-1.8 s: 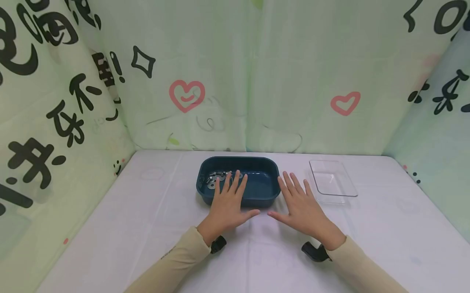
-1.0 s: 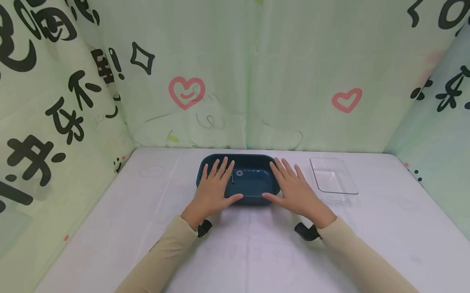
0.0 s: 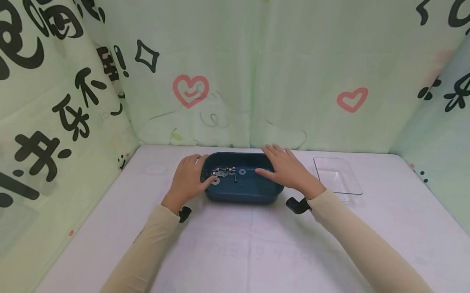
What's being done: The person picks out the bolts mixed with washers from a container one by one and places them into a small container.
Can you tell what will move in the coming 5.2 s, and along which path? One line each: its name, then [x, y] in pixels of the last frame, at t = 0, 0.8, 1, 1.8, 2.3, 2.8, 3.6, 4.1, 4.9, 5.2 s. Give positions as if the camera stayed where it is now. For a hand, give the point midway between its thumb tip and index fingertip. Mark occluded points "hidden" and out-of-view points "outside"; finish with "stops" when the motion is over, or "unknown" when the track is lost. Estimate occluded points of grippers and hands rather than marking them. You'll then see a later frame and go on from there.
left hand: [218, 166] [209, 163] [209, 163] [209, 165] [210, 168] stops
right hand: [265, 160] [252, 158] [250, 158] [240, 166] [240, 172] [241, 174] [244, 175] [243, 176] stops

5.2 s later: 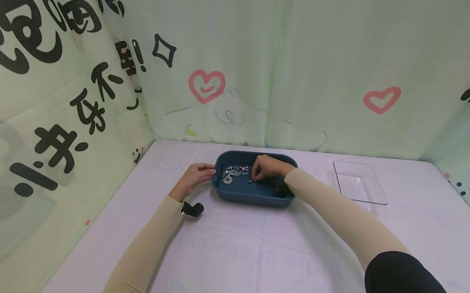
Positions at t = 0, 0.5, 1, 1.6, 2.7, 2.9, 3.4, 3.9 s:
silver bolt: [252, 181] [250, 178] [247, 169] [246, 167] [268, 150] [274, 146] [299, 145] [327, 145]
right hand: [260, 179] [259, 177] [257, 171] [256, 167] [277, 150] [283, 148] [306, 148] [335, 149]

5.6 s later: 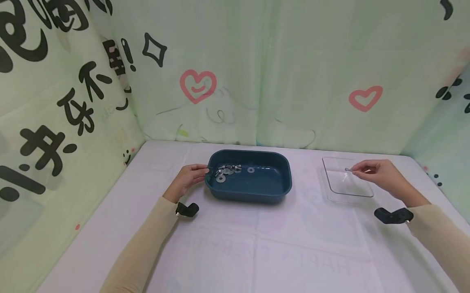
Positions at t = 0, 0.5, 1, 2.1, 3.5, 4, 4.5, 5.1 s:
silver bolt: [349, 169] [349, 173] [332, 191] stops
right hand: [355, 172] [355, 175] [354, 174] [352, 169] [303, 148] [279, 146] [259, 152] [246, 160]

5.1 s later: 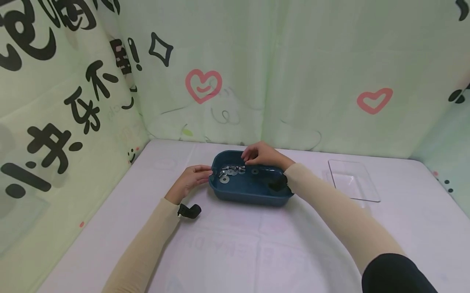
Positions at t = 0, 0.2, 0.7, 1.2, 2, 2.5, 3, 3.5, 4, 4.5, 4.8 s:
silver bolt: [242, 168] [242, 168] [242, 168] [241, 169] [238, 171] [237, 178] [244, 184] [251, 184] [247, 185] [240, 185] [236, 183]
right hand: [251, 161] [249, 163] [248, 168] [249, 169] [246, 170] [244, 172] [247, 176] [256, 178] [255, 181] [247, 181] [243, 181]

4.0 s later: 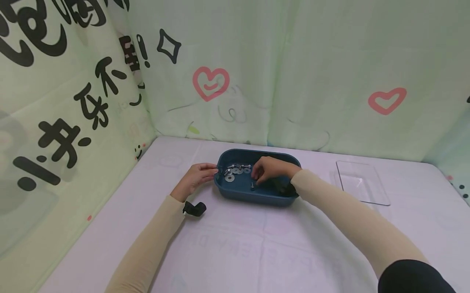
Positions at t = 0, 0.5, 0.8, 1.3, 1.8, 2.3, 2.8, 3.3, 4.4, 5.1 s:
silver bolt: [253, 185] [245, 184] [242, 182] [241, 181] [240, 180] [238, 175] [237, 172] [238, 166] [256, 150] [279, 152]
right hand: [261, 180] [252, 181] [249, 181] [247, 181] [246, 180] [246, 176] [246, 173] [246, 166] [262, 152] [285, 155]

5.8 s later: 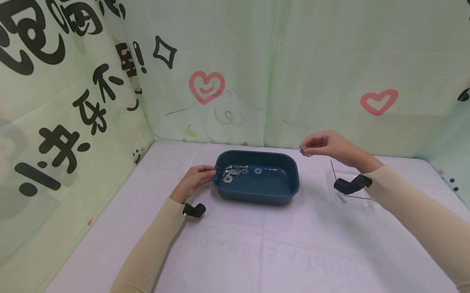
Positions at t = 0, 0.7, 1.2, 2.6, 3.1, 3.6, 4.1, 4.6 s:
silver bolt: [303, 149] [329, 147] [342, 151] [357, 169] [355, 174] [352, 176] [341, 192] [341, 192]
right hand: [306, 151] [332, 149] [345, 152] [359, 167] [356, 172] stops

